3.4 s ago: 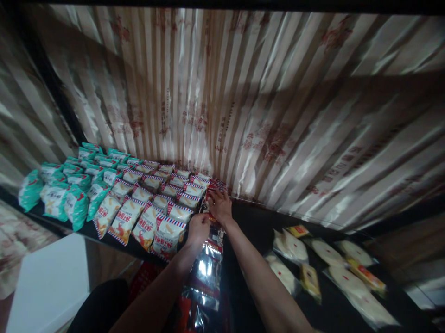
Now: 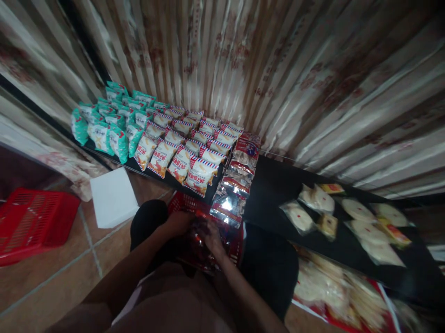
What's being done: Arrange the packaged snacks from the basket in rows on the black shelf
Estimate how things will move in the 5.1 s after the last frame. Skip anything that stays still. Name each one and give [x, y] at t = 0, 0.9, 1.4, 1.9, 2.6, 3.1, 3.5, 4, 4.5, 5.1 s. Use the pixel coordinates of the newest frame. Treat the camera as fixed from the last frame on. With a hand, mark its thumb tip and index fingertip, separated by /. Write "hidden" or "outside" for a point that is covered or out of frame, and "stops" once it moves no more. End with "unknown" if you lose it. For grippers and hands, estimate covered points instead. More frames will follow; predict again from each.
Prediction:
red and silver snack packet: [198, 234] [236, 215] [248, 179] [242, 167] [241, 170] [241, 170] [244, 170] [243, 170] [242, 165] [242, 165]
left hand: [189, 223]/[192, 223] [219, 237]/[222, 228] [244, 187]/[238, 177] unknown
right hand: [198, 227]/[196, 222] [248, 219]/[243, 213] [261, 174]/[272, 166] [257, 163]/[257, 156] [238, 159]/[241, 152] [236, 160]/[241, 152] unknown

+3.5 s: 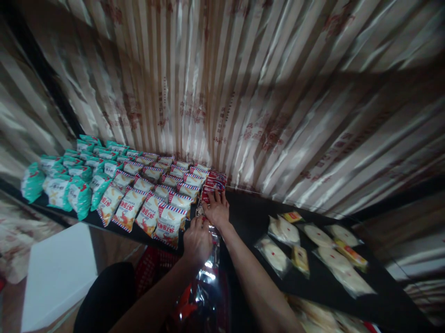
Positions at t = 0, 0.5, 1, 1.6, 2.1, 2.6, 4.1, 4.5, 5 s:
red and silver snack packet: hidden hidden hidden hidden hidden [170, 320] [185, 329] [217, 251] [212, 232]
left hand: [208, 233]/[208, 223] [207, 231]/[208, 223] [196, 310]/[206, 306] [167, 301]/[169, 279] [171, 303]/[168, 301] [157, 318]/[163, 315] [188, 314]/[194, 299] [192, 268]/[188, 237] [198, 253]/[201, 239]

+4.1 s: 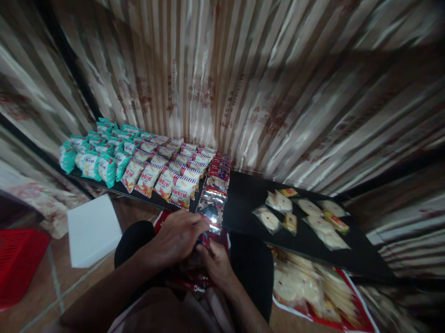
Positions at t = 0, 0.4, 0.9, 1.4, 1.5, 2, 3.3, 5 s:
red and silver snack packet: [202, 245] [224, 205] [219, 197] [216, 198] [216, 197] [215, 198] [214, 201] [215, 196]
left hand: [205, 233]/[208, 228] [205, 215]/[201, 197] [209, 209]/[211, 201] [206, 206]/[207, 198] [205, 206]/[206, 198] [205, 207]/[206, 200] [202, 210]/[203, 202] unknown
right hand: [198, 246]/[194, 253] [231, 198]/[229, 201] [228, 189]/[228, 190] [225, 189]/[229, 186] [224, 189]/[231, 184] [211, 185]/[215, 176] [208, 186]/[210, 177] unknown

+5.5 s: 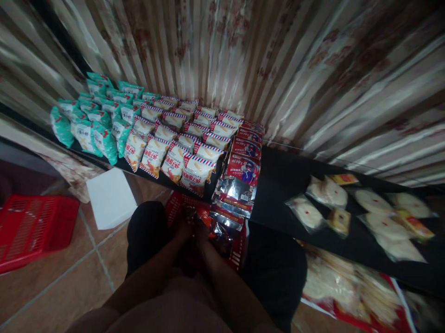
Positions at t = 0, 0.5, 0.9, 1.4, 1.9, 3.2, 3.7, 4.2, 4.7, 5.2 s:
red and silver snack packet: hidden [194, 244] [184, 258] [169, 268] [209, 276] [272, 180] [259, 170] [249, 167] [246, 160] [243, 162]

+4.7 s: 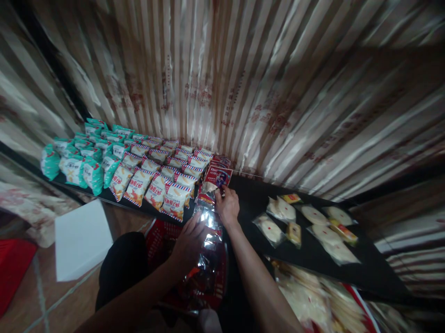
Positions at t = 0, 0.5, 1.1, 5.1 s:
right hand: [218, 192]/[221, 186] [219, 192]/[214, 184] [211, 190]/[214, 180] unknown

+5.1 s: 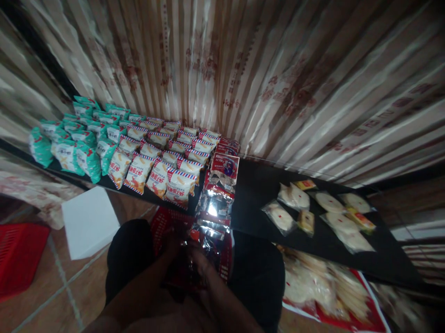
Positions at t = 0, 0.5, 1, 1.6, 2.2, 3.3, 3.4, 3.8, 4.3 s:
red and silver snack packet: hidden [186, 250] [177, 267] [211, 234] [240, 198] [226, 150] stops

